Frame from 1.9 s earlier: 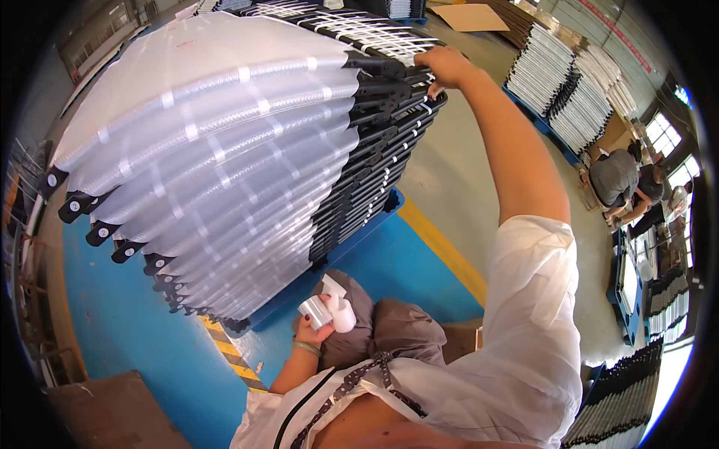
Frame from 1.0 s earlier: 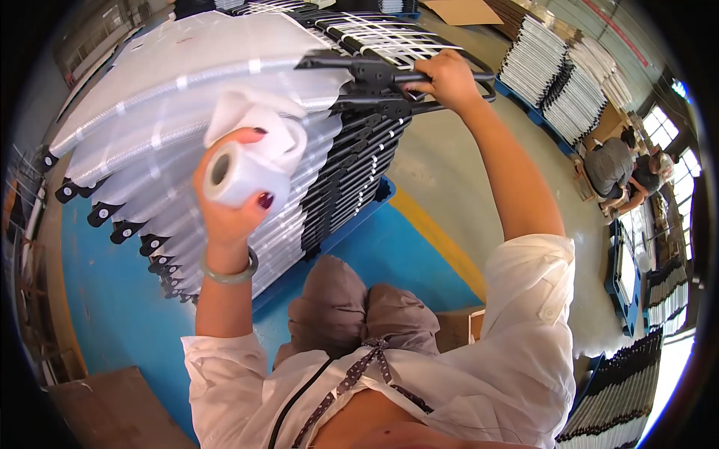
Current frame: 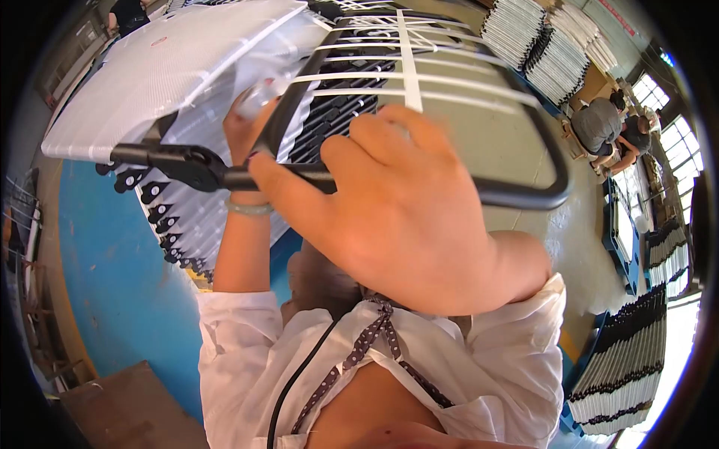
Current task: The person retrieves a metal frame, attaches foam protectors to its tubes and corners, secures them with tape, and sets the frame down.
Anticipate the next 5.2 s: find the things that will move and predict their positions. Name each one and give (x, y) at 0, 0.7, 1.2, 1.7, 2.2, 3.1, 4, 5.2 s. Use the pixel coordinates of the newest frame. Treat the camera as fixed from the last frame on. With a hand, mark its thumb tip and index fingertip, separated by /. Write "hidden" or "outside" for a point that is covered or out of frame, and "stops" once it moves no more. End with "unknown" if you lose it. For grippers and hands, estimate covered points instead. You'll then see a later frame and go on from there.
black metal frame with white panel and straps: (197, 62) (216, 66) (248, 89) (270, 77) (278, 73) (325, 90) (512, 220) (520, 201)
roll of clear tape: (258, 99) (213, 275) (194, 328) (174, 338) (173, 340) (170, 346) (311, 201) (362, 214)
white foam strip: hidden hidden (192, 259) (125, 270) (112, 286) (119, 297) (354, 127) (377, 196)
curled white foam strip: hidden hidden (224, 266) (191, 273) (174, 283) (160, 305) (378, 220) (380, 219)
left hand: (289, 102)/(276, 89) (216, 278)/(229, 246) (212, 326)/(221, 283) (194, 329)/(211, 304) (204, 310)/(176, 288) (202, 341)/(160, 321) (333, 220)/(319, 182) (384, 225)/(381, 207)
right hand: (323, 207)/(300, 172) (304, 334)/(291, 318) (269, 350)/(256, 350) (277, 356)/(265, 347) (456, 137)/(460, 128) (501, 106)/(489, 109) (588, 365)/(576, 363) (572, 307)/(565, 307)

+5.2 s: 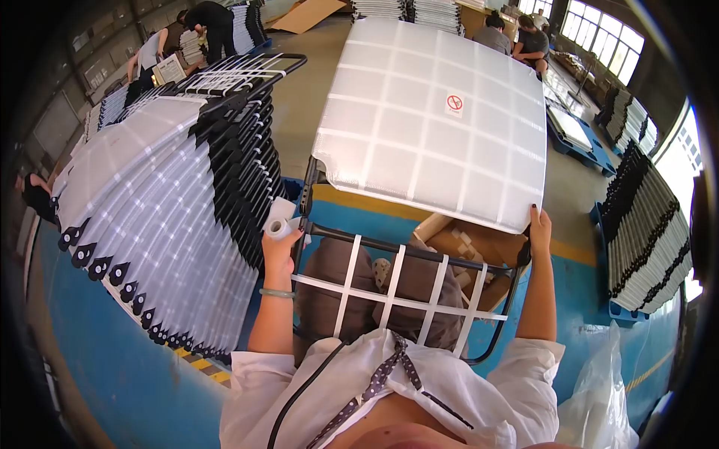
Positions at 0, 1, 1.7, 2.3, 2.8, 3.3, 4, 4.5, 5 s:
black metal frame with white panel and straps: (433, 152) (418, 170) (407, 187) stops
roll of clear tape: (277, 229) (255, 231) (311, 240) (306, 229) (312, 226) (299, 223) (293, 229) (295, 233) (289, 236)
white foam strip: (282, 209) (242, 207) (324, 212) (311, 200) (318, 196) (306, 194) (302, 202) (299, 208) (293, 213)
curled white foam strip: (294, 226) (270, 215) (343, 238) (336, 226) (338, 225) (332, 219) (321, 247) stops
open cardboard box with green print: (470, 258) (470, 258) (470, 258) (470, 258) (470, 258) (458, 197) (542, 106) (421, 18) (354, 108)
left hand: (299, 229)/(291, 216) (275, 225)/(256, 217) (329, 260)/(325, 241) (313, 233)/(306, 217) (318, 230)/(314, 210) (319, 230)/(307, 214) (307, 235)/(304, 221) (313, 241)/(307, 223) (306, 241)/(300, 212)
right hand: (533, 205)/(529, 211) (511, 193)/(522, 188) (347, 228)/(344, 208) (548, 229)/(551, 225) (491, 293)/(498, 301) (522, 276)/(514, 274) (641, 170)/(634, 172) (615, 84)/(605, 76) (539, 100)/(520, 117)

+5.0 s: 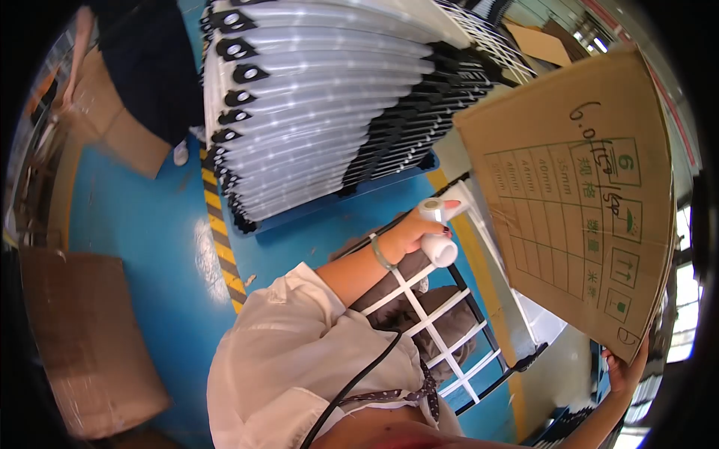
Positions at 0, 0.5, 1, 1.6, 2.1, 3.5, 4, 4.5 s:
roll of clear tape: (433, 212) (441, 213) (437, 215) (439, 216) (432, 214) (434, 224) (441, 227) (444, 226)
white foam strip: (455, 202) (457, 207) (452, 205) (463, 206) (457, 206) (459, 213) (465, 215) (468, 215)
open cardboard box with green print: (579, 202) (560, 203) (563, 203) (593, 61) outside hidden hidden hidden
right hand: (643, 327)/(626, 320) (620, 348)/(634, 333) (656, 331)/(651, 348) unknown

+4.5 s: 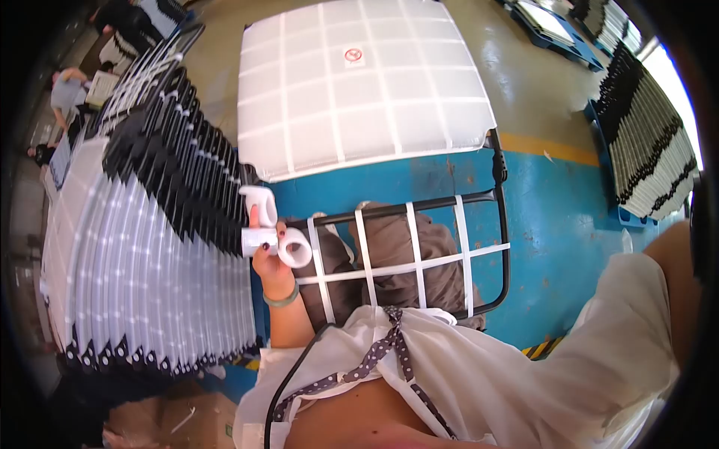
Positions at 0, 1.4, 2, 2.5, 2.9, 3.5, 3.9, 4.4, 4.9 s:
roll of clear tape: (259, 240) (288, 241) (294, 247) (295, 256) (215, 255) (205, 245) (201, 238) (229, 219) (219, 220)
white foam strip: (259, 204) (283, 200) (289, 204) (287, 212) (232, 210) (229, 209) (215, 205) (254, 202) (242, 200)
curled white foam strip: (294, 248) (372, 145) (391, 86) stops
left hand: (265, 245)/(255, 204) (301, 245)/(284, 202) (306, 252)/(290, 211) (312, 268)/(296, 242) (217, 246)/(205, 234) (217, 227)/(195, 220) (215, 220)/(203, 222) (247, 214)/(233, 210) (233, 210)/(220, 207)
right hand: (549, 81)/(555, 55) (369, 158)/(385, 116) (366, 151)/(386, 101) (300, 224)/(284, 191) (237, 220)/(225, 177) (246, 213)/(241, 187) (248, 215)/(240, 191) (275, 209)/(266, 182) (263, 206)/(267, 192)

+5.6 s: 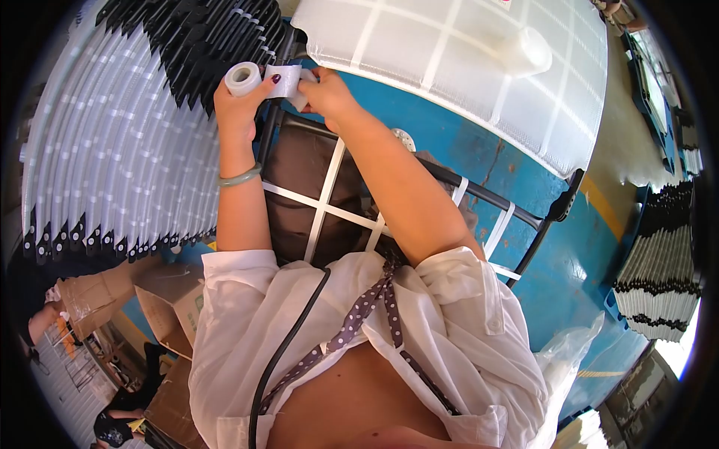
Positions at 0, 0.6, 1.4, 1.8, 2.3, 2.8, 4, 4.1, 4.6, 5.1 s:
roll of clear tape: (243, 79) (268, 74) (253, 77) (243, 84) (225, 109) (243, 101) (279, 95) (279, 94) (297, 92) (300, 95)
white foam strip: (286, 83) (298, 86) (293, 84) (278, 85) (275, 91) (273, 98) (258, 99) (260, 98) (266, 92) (277, 95)
left hand: (270, 79)/(255, 68) (285, 80)/(262, 59) (283, 79)/(256, 66) (260, 78)/(248, 73) (193, 117)/(245, 84) (251, 96)/(255, 80) (238, 86)/(241, 77) (247, 85)/(243, 73) (248, 71)/(243, 68) (268, 84)/(272, 80)
right hand: (297, 85)/(299, 79) (309, 91)/(312, 84) (293, 87)/(296, 91) (278, 91)/(290, 90) (276, 92)/(297, 102) (271, 115)/(244, 82) (289, 118)/(289, 71) (290, 116)/(291, 70) (303, 113)/(313, 76) (302, 123)/(326, 90)

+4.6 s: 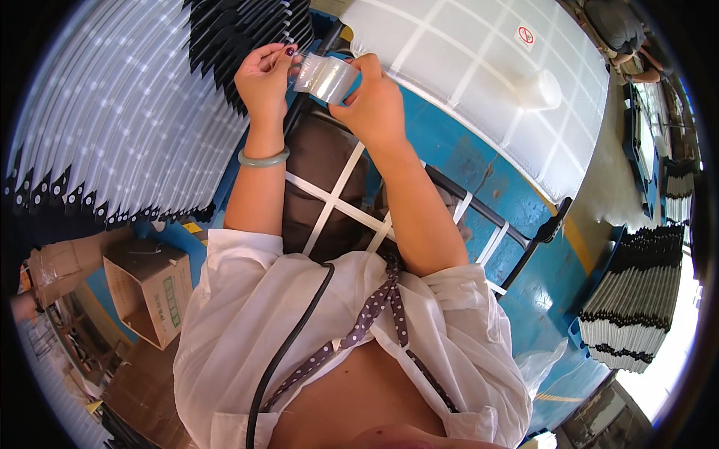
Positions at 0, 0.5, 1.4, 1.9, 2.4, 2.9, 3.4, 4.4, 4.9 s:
roll of clear tape: (334, 81) (333, 85) (313, 81) (310, 84) (313, 82) (309, 84) (312, 81) (287, 73) (285, 74)
white foam strip: (300, 74) (303, 81) hidden hidden hidden hidden (330, 83) (311, 81) (312, 81)
left hand: (287, 48)/(282, 44) (297, 67)/(301, 65) (298, 71)/(297, 65) (296, 67)/(294, 60) (296, 71)/(300, 66) (293, 79)/(298, 74) (301, 80)/(299, 66) (295, 79)/(289, 67) (289, 75)/(287, 65)
right hand: (335, 103)/(354, 70) (328, 113)/(360, 86) (327, 88)/(325, 80) (329, 85)/(329, 74) (334, 84)/(327, 77) (329, 67)/(318, 82) (334, 61)/(318, 77) (302, 71)/(304, 71) (303, 77)/(308, 76)

